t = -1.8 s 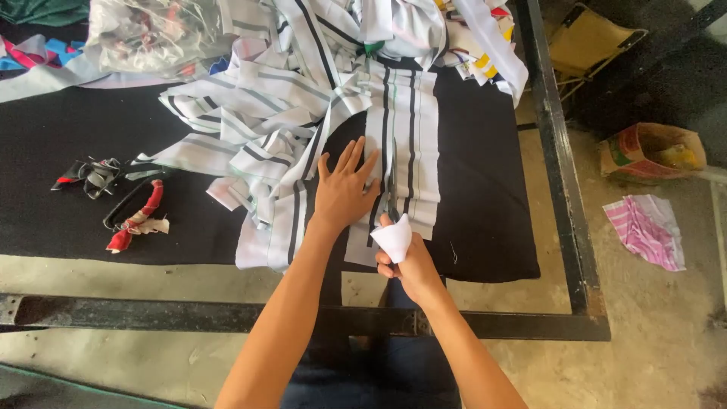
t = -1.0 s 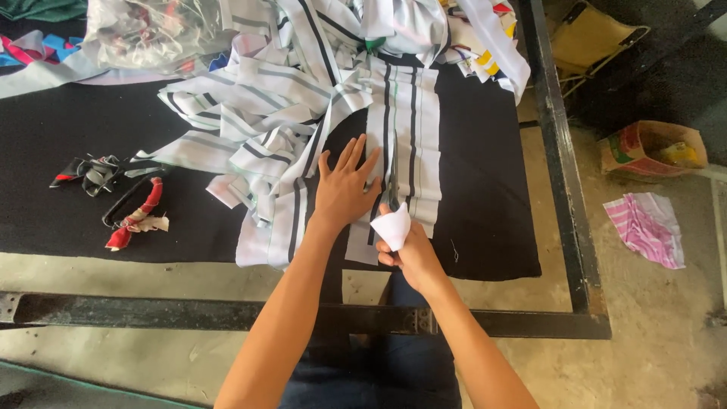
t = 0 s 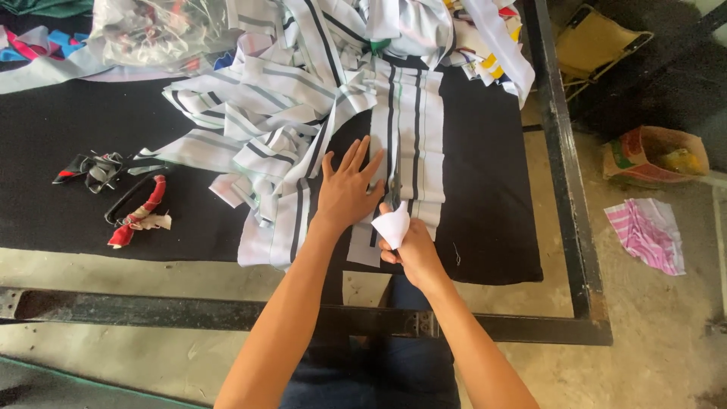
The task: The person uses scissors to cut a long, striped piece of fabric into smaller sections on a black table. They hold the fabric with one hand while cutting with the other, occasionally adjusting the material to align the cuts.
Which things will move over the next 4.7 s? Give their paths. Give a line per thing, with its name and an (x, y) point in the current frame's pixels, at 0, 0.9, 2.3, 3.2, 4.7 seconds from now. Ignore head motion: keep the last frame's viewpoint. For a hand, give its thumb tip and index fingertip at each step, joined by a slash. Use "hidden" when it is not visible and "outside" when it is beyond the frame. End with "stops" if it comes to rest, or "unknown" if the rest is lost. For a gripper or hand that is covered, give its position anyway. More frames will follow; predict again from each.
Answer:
left hand: (381, 182)/(383, 153) (380, 149)/(373, 141) (380, 148)/(381, 143) (379, 149)/(379, 144) (378, 154)/(377, 147)
right hand: (389, 224)/(382, 219) (403, 213)/(390, 214) (393, 228)/(384, 230) (395, 227)/(389, 221) (398, 209)/(388, 212)

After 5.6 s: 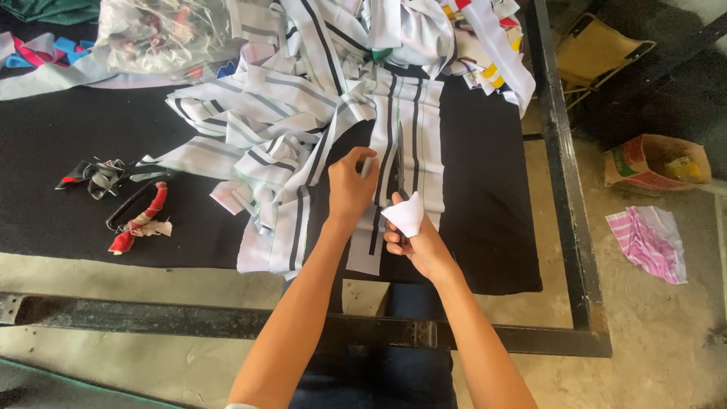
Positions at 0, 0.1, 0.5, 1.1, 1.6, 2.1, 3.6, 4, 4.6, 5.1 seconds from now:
left hand: (373, 162)/(374, 156) (372, 160)/(372, 154) (373, 160)/(374, 155) (376, 167)/(375, 163) (384, 166)/(390, 145) (386, 168)/(388, 150) (385, 173)/(384, 160) (382, 168)/(382, 159) (382, 158)/(377, 155) (388, 160)/(386, 153)
right hand: (394, 195)/(390, 217) (395, 195)/(392, 220) (395, 199)/(394, 222) (395, 204)/(392, 220) (395, 202)/(391, 218) (397, 207)/(388, 214) (394, 199)/(386, 209) (395, 204)/(386, 217) (401, 211)/(391, 221) (401, 210)/(392, 216)

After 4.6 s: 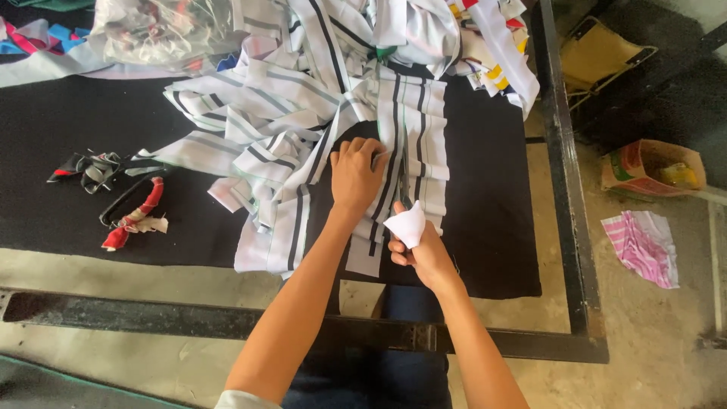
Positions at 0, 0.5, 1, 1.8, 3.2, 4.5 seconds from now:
left hand: (384, 158)/(379, 155) (390, 160)/(389, 153) (391, 162)/(391, 157) (391, 163)/(390, 157) (389, 167)/(389, 159) (385, 182)/(392, 164)
right hand: (402, 213)/(392, 223) (403, 212)/(394, 217) (402, 215)/(393, 215) (397, 209)/(389, 220) (400, 201)/(392, 205) (402, 201)/(399, 211)

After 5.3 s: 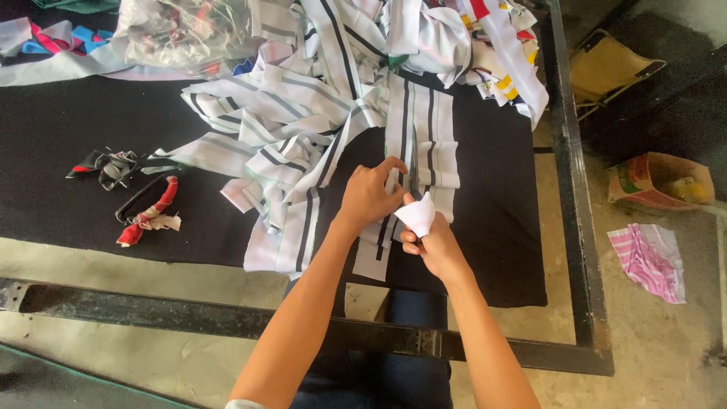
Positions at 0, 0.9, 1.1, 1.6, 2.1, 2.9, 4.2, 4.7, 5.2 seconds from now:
left hand: (395, 190)/(402, 173) (401, 176)/(403, 149) (401, 178)/(404, 150) (400, 179)/(403, 152) (399, 161)/(387, 151) (399, 161)/(390, 161) stops
right hand: (410, 208)/(400, 216) (408, 210)/(399, 211) (403, 209)/(395, 215) (404, 207)/(398, 206) (418, 224)/(409, 217) (415, 222)/(410, 225) (409, 208)/(405, 219) stops

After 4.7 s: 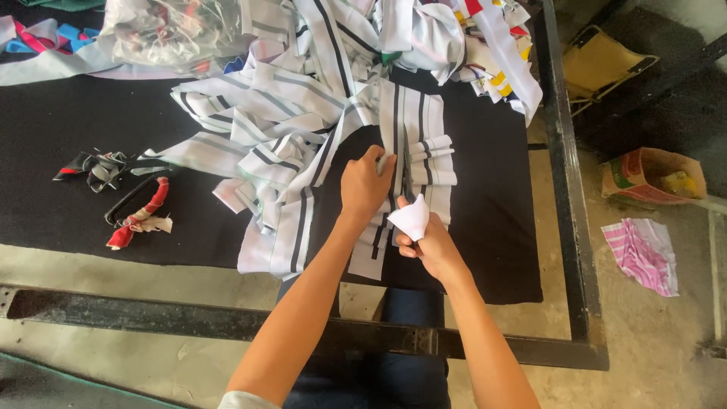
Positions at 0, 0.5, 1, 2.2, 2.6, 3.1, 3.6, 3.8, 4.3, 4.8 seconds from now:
scissors with white cloth-wrapped handle: (408, 191) (405, 188) (404, 183) (410, 194) (411, 196) (410, 197) (409, 192) (408, 193) (415, 204) (418, 209)
left hand: (391, 158)/(383, 160) (391, 159)/(382, 161) (392, 160)/(383, 161) (399, 178)/(385, 145) (398, 178)/(385, 145) (397, 180)/(385, 145) (397, 182)/(385, 145) (398, 180)/(385, 145) (393, 167)/(383, 169) (390, 164)/(390, 154)
right hand: (402, 205)/(397, 217) (404, 203)/(395, 214) (402, 201)/(393, 207) (410, 213)/(401, 221) (415, 215)/(404, 225) (411, 218)/(401, 229) (407, 213)/(397, 220) (408, 212)/(398, 218) (419, 229)/(407, 233) (427, 234)/(415, 236)

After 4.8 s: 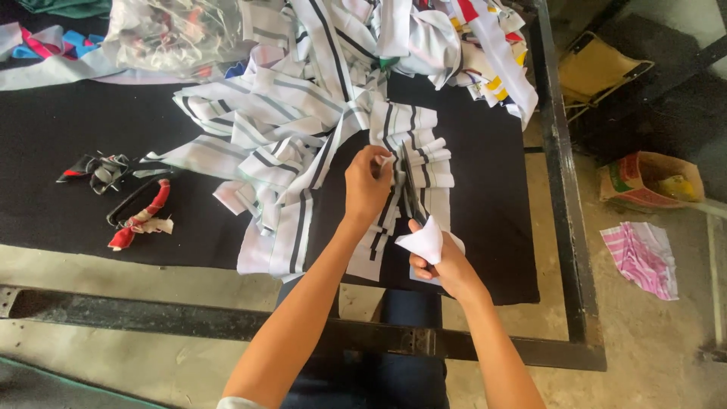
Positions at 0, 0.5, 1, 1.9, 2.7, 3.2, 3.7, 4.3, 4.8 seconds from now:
scissors with white cloth-wrapped handle: (416, 210) (419, 220) (416, 223) (409, 226) (407, 223) (416, 240) (403, 222) (400, 222) (398, 224)
left hand: (388, 166)/(388, 156) (389, 167)/(366, 142) (385, 173)/(360, 151) (389, 177)/(364, 154) (384, 173)/(359, 154) (384, 172)/(363, 153) (384, 180)/(364, 160) stops
right hand: (425, 235)/(413, 237) (427, 237)/(416, 253) (426, 237)/(416, 261) (411, 237)/(406, 269) (415, 237)/(403, 267) (424, 243)/(413, 281) (411, 232)/(399, 260) (407, 243)/(394, 265) (405, 247)/(391, 253)

